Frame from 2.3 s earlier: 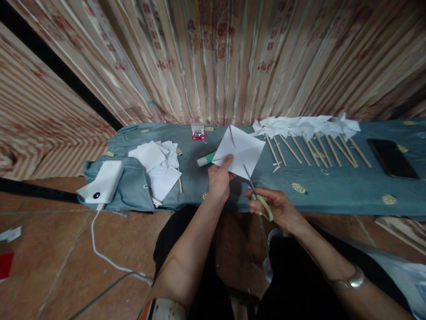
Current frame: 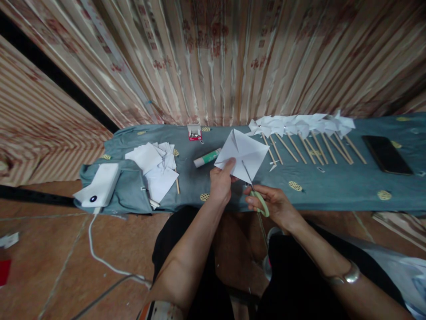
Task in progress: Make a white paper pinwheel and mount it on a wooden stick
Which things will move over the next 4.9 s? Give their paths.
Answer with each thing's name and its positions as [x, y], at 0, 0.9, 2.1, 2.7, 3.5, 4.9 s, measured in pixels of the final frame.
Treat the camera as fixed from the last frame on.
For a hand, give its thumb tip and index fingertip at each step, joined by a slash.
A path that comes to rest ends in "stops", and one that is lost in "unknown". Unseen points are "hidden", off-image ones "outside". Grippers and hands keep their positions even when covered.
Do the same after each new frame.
white paper square with diagonal slits: [241, 156] [234, 153] [260, 167] [232, 157] [235, 161] [237, 161]
scissors with light green handles: [255, 192] [254, 195] [293, 167] [266, 186] [262, 199] [261, 198]
left hand: [237, 158]/[235, 161] [232, 155]/[229, 156] [253, 166]/[254, 165] [236, 163]/[229, 158] [238, 167]/[231, 160] [239, 168]/[232, 162]
right hand: [244, 200]/[245, 198] [245, 206]/[247, 206] [271, 173]/[280, 169] [258, 188]/[253, 189] [255, 203]/[251, 207] [254, 209]/[252, 205]

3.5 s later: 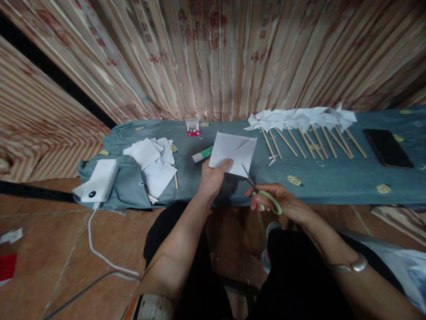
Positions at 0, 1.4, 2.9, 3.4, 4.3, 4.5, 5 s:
white paper square with diagonal slits: [232, 155] [234, 155] [238, 157] [239, 158] [232, 155] [233, 160] [237, 171]
scissors with light green handles: [259, 193] [259, 192] [258, 189] [258, 189] [258, 189] [271, 182] [273, 172]
left hand: [235, 161]/[228, 155] [236, 162]/[230, 156] [239, 166]/[233, 160] [240, 166]/[233, 161] [234, 162]/[227, 157] [234, 165]/[228, 161] [238, 178]/[235, 162]
right hand: [252, 197]/[249, 201] [251, 202]/[249, 199] [248, 201]/[248, 198] [247, 199]/[248, 198] [251, 201]/[254, 197] [270, 190]/[274, 180] [275, 178]/[279, 172]

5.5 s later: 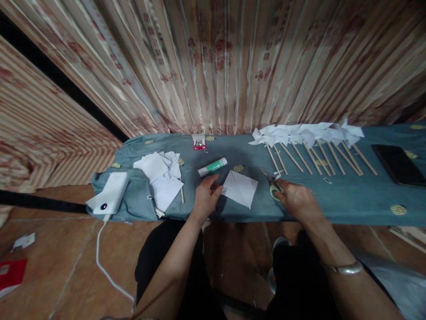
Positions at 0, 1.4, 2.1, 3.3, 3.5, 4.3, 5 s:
green and white glue stick: [213, 166] [257, 183] [250, 171] [242, 173] [242, 175] stops
white glue stick cap: [202, 172] [238, 188] [218, 174] stops
left hand: [222, 187]/[221, 177] [252, 192]/[250, 188] [223, 179]/[221, 163] [240, 203]/[243, 198] stops
right hand: [277, 191]/[278, 185] [253, 186]/[253, 190] [250, 175]/[249, 176] [237, 184]/[242, 180] [238, 185]/[242, 180] stops

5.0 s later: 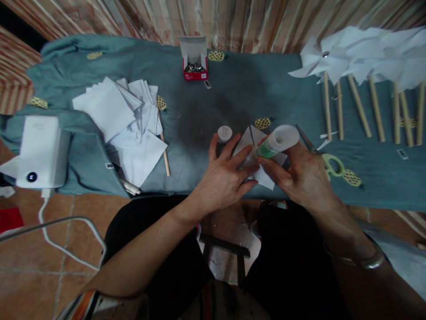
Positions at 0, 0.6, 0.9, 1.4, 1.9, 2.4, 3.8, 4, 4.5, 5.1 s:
green and white glue stick: [276, 144] [293, 135] [293, 138] [287, 144] [283, 146] [280, 144] [303, 142] [334, 140] [373, 143] [388, 156]
white glue stick cap: [224, 134] [224, 134] [224, 134] [224, 134] [224, 134] [224, 134] [224, 134] [224, 134] [229, 136] [278, 151]
left hand: [256, 183]/[259, 170] [253, 182]/[256, 170] [256, 182]/[258, 172] [256, 183]/[262, 167] [258, 186]/[262, 167] [258, 187]/[262, 166] [259, 186]/[260, 171] [258, 186]/[260, 172] [236, 151]/[246, 132] [270, 155]/[263, 135]
right hand: [261, 159]/[263, 146] [267, 152]/[271, 146] [267, 156]/[272, 149] [264, 159]/[268, 153] [264, 160]/[267, 148] [263, 159]/[265, 148] [269, 156]/[274, 146] [296, 145]/[300, 142] [345, 131]/[337, 134] [341, 147]/[333, 145]

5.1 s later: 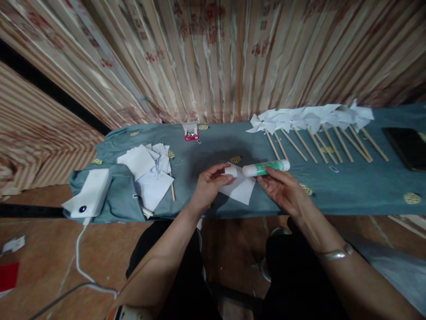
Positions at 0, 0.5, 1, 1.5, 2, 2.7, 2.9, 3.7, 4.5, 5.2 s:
green and white glue stick: [266, 168] [267, 168] [265, 169] [259, 171] [245, 174] [194, 154] [197, 155] stops
white glue stick cap: [231, 172] [238, 173] [238, 174] [239, 175] [228, 179] [184, 162] [188, 163] stops
left hand: [233, 176]/[231, 167] [244, 179]/[239, 169] [243, 181]/[238, 170] [243, 183]/[239, 172] [236, 184]/[235, 173] [193, 161]/[189, 156] [193, 163]/[191, 156] [237, 176]/[238, 179] [237, 200]/[238, 198] [237, 202]/[243, 197]
right hand: [266, 168]/[268, 167] [267, 168]/[267, 168] [263, 170]/[264, 170] [256, 171]/[255, 171] [244, 173]/[245, 172] [255, 184]/[254, 179] [263, 188]/[260, 183] [274, 202]/[264, 198] [250, 203]/[243, 192] [244, 195]/[242, 196]

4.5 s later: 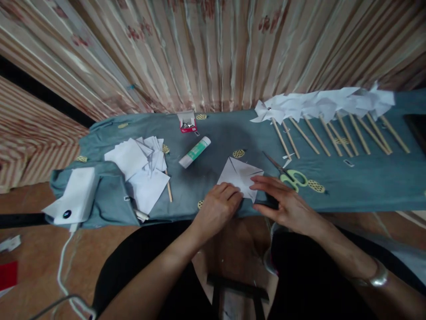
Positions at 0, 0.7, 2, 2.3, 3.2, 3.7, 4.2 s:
right hand: [256, 203]/[249, 191] [251, 194]/[248, 196] [249, 192]/[248, 194] [250, 193]/[243, 189] [264, 189]/[253, 177] [260, 198]/[250, 189] [262, 199]/[255, 194]

